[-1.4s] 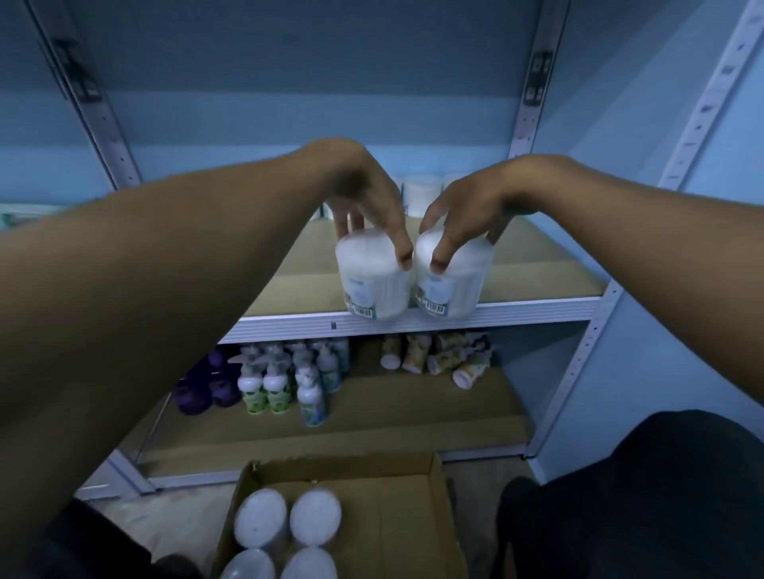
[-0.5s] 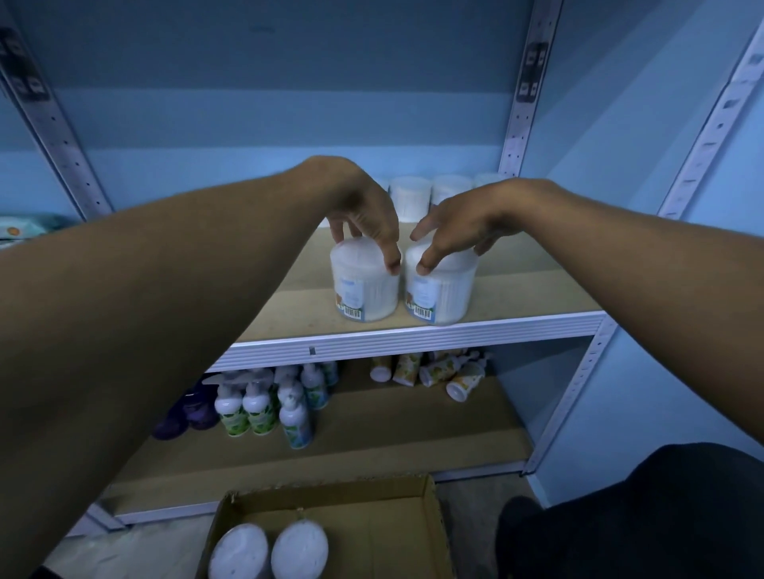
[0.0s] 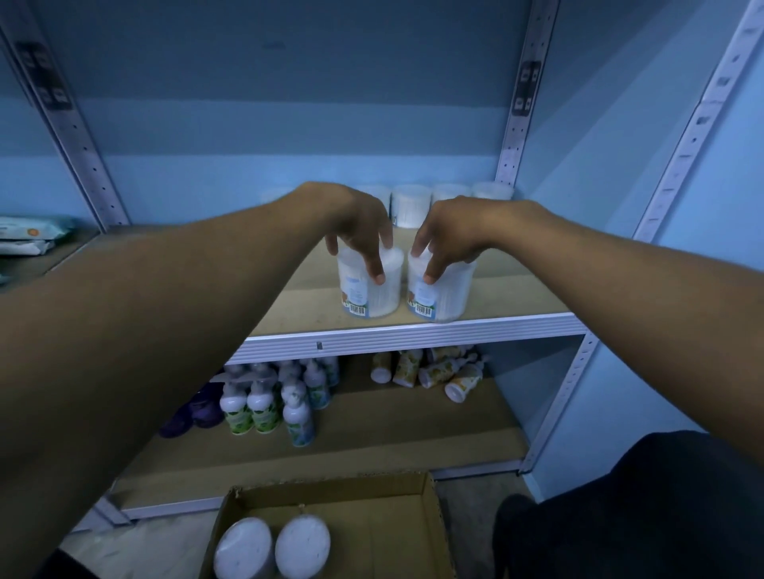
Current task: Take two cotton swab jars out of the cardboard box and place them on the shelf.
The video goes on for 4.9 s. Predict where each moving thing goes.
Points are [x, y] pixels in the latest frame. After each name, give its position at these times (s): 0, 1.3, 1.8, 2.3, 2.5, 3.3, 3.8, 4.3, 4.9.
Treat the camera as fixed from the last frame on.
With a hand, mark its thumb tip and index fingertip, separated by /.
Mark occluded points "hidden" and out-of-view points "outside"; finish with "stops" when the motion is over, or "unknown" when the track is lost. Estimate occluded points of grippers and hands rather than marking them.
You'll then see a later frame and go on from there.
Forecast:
white cotton swab jar: [370, 281] [444, 253] [457, 237] [462, 228] [463, 227] [465, 225] stops
white cotton swab jar: [439, 283] [498, 254] [508, 238] [509, 229] [510, 227] [509, 227] [511, 218] stops
left hand: [384, 278]/[389, 244] [462, 241]/[464, 221] [473, 226]/[475, 211] [475, 219]/[478, 204] [476, 217]/[478, 203] [481, 221]/[476, 195] [436, 266]/[434, 234] [353, 346]/[360, 310] [276, 418]/[282, 388]
right hand: [422, 281]/[414, 253] [489, 240]/[486, 219] [504, 221]/[495, 208] [504, 214]/[497, 203] [506, 212]/[499, 202] [494, 223]/[491, 198] [459, 266]/[453, 238] [392, 343]/[382, 310] [314, 418]/[308, 385]

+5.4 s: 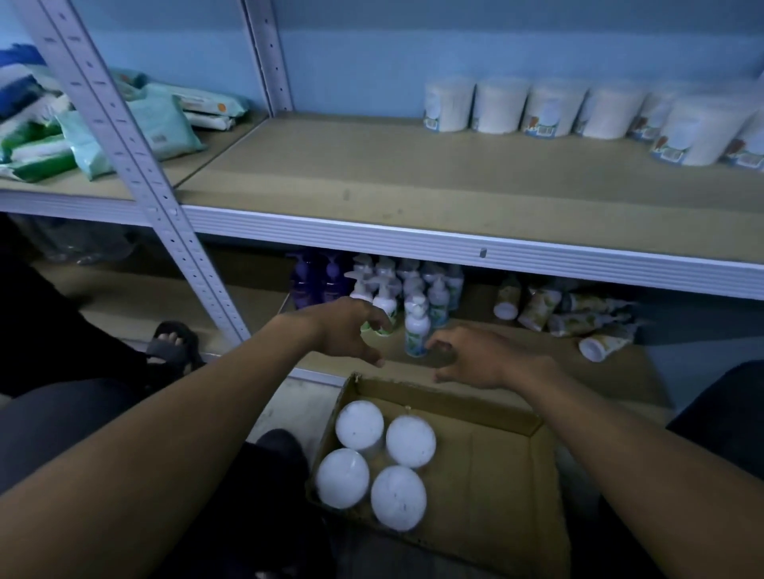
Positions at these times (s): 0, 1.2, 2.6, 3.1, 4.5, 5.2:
white cotton swab jar: [359, 427] [368, 422] [374, 409] [397, 350] [539, 185] [545, 183]
white cotton swab jar: [409, 442] [405, 439] [425, 414] [468, 362] [655, 191] [652, 195]
left hand: [385, 360]/[391, 325] [378, 444]/[384, 397] [387, 417]/[390, 372] [420, 361]/[424, 310] [588, 171]/[577, 131] [558, 185]/[577, 149]
right hand: [427, 375]/[425, 341] [421, 464]/[396, 412] [427, 430]/[425, 375] [471, 384]/[458, 305] [646, 188]/[622, 146] [626, 193]/[631, 151]

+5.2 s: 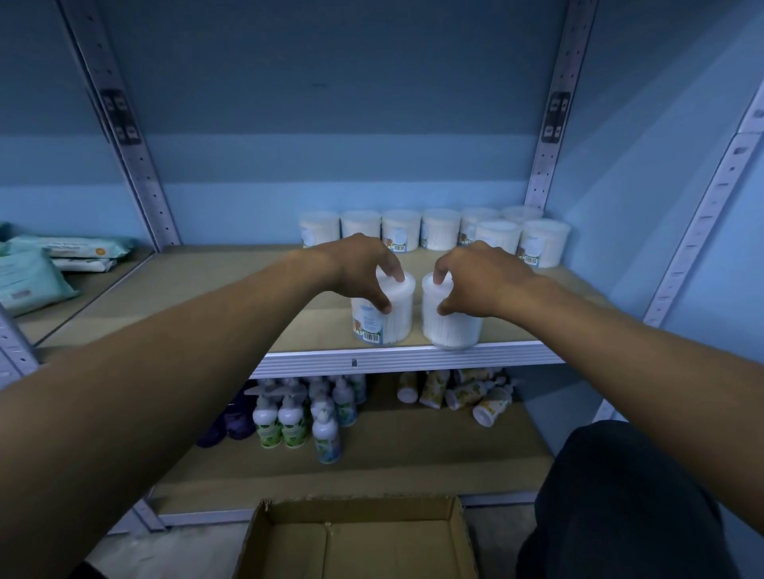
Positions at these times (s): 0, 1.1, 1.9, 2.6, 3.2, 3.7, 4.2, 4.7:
white cotton swab jar: [382, 308] [406, 267] [409, 249] stops
white cotton swab jar: [451, 310] [455, 270] [451, 250] stops
left hand: [391, 308]/[402, 278] [417, 260]/[419, 239] [420, 244]/[420, 227] [420, 244]/[420, 222] [409, 276]/[407, 249] [342, 381]/[353, 351] [309, 475]/[320, 430] outside/[280, 549]
right hand: [437, 309]/[436, 278] [444, 268]/[446, 246] [440, 247]/[445, 227] [441, 244]/[442, 221] [435, 277]/[435, 252] [392, 372]/[390, 342] [342, 474]/[342, 437] outside/[317, 544]

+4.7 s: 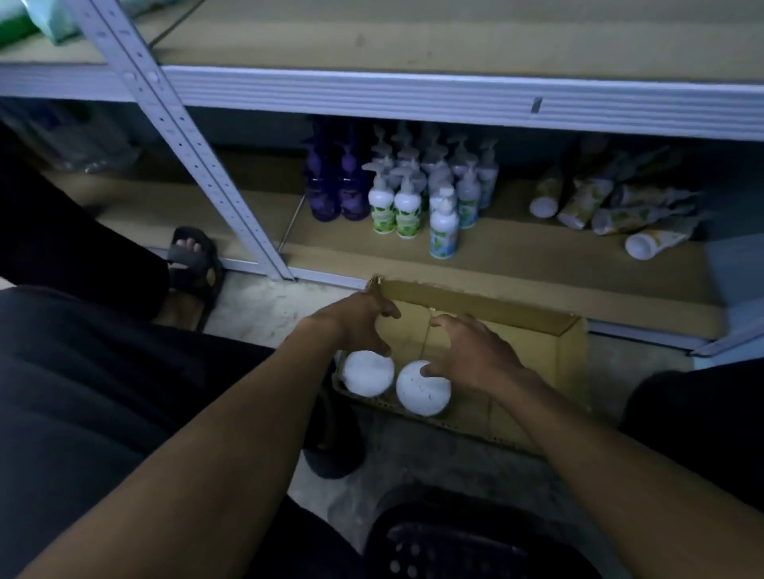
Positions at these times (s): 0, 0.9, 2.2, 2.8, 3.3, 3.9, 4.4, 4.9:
white cotton swab jar: [368, 372] [374, 373] [383, 293] [455, 52] outside outside outside outside
white cotton swab jar: [423, 388] [416, 388] [484, 290] [629, 36] outside outside outside outside
left hand: [387, 351]/[396, 312] [384, 385]/[388, 356] [421, 289]/[416, 254] [507, 46]/[503, 21] outside outside outside outside
right hand: [420, 369]/[432, 317] [387, 403]/[403, 366] [451, 299]/[451, 255] [576, 49]/[558, 10] outside outside outside outside

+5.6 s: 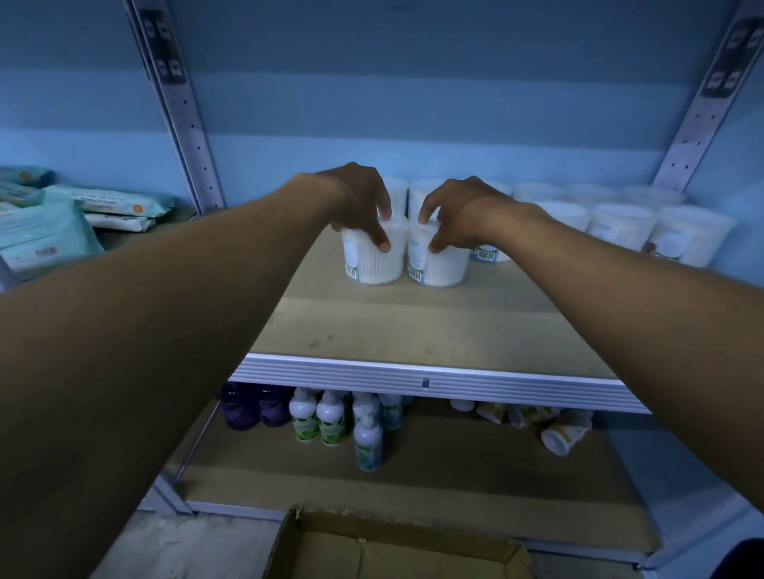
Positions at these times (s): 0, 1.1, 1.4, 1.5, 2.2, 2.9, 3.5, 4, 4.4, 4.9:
white cotton swab jar: [620, 229] [620, 229] [620, 229] [620, 229] [620, 229] [620, 229] [623, 237] [634, 249] [650, 268] [676, 299]
white cotton swab jar: [688, 236] [688, 236] [688, 236] [688, 236] [688, 236] [688, 236] [685, 242] [703, 254] [727, 274] [760, 306]
white cotton swab jar: [374, 249] [383, 224] [383, 223] [383, 223] [386, 216] [407, 213] stops
white cotton swab jar: [437, 252] [435, 231] [435, 230] [434, 230] [436, 229] [429, 222] stops
left hand: [392, 250]/[387, 220] [397, 226]/[392, 204] [397, 225]/[392, 204] [397, 224]/[391, 203] [407, 223]/[402, 189] [621, 234]/[622, 199] [638, 240]/[646, 205] [658, 250]/[663, 214] [684, 271]/[685, 229] [712, 306]/[712, 257]
right hand: [426, 248]/[421, 220] [425, 223]/[422, 198] [426, 223]/[423, 198] [425, 224]/[422, 198] [439, 218]/[440, 185] [661, 239]/[654, 198] [677, 243]/[667, 210] [698, 254]/[685, 219] [722, 275]/[708, 233] [756, 309]/[738, 260]

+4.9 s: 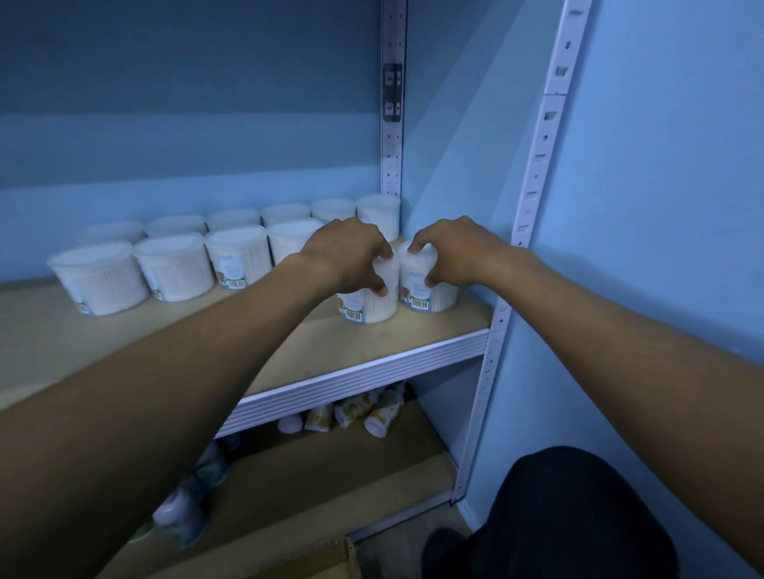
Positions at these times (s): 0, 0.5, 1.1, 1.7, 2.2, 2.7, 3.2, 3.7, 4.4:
white cotton swab jar: [369, 290] [371, 302] [369, 297] [369, 301] [369, 300] [374, 302] [375, 300] [378, 304] [379, 306]
white cotton swab jar: [427, 279] [434, 292] [437, 291] [436, 292] [436, 292] [441, 294] stops
left hand: [388, 290]/[387, 250] [397, 307]/[391, 263] [383, 299]/[391, 251] [401, 299]/[372, 260] [390, 294]/[371, 260] [414, 289]/[364, 261] [397, 292]/[374, 267] [423, 288]/[369, 257] [413, 292]/[376, 275]
right hand: [423, 283]/[410, 248] [424, 299]/[417, 258] [408, 281]/[429, 256] [444, 285]/[422, 268] [413, 288]/[418, 260] [449, 293]/[419, 268] [422, 287]/[408, 260] [435, 290]/[411, 263] [436, 282]/[412, 261]

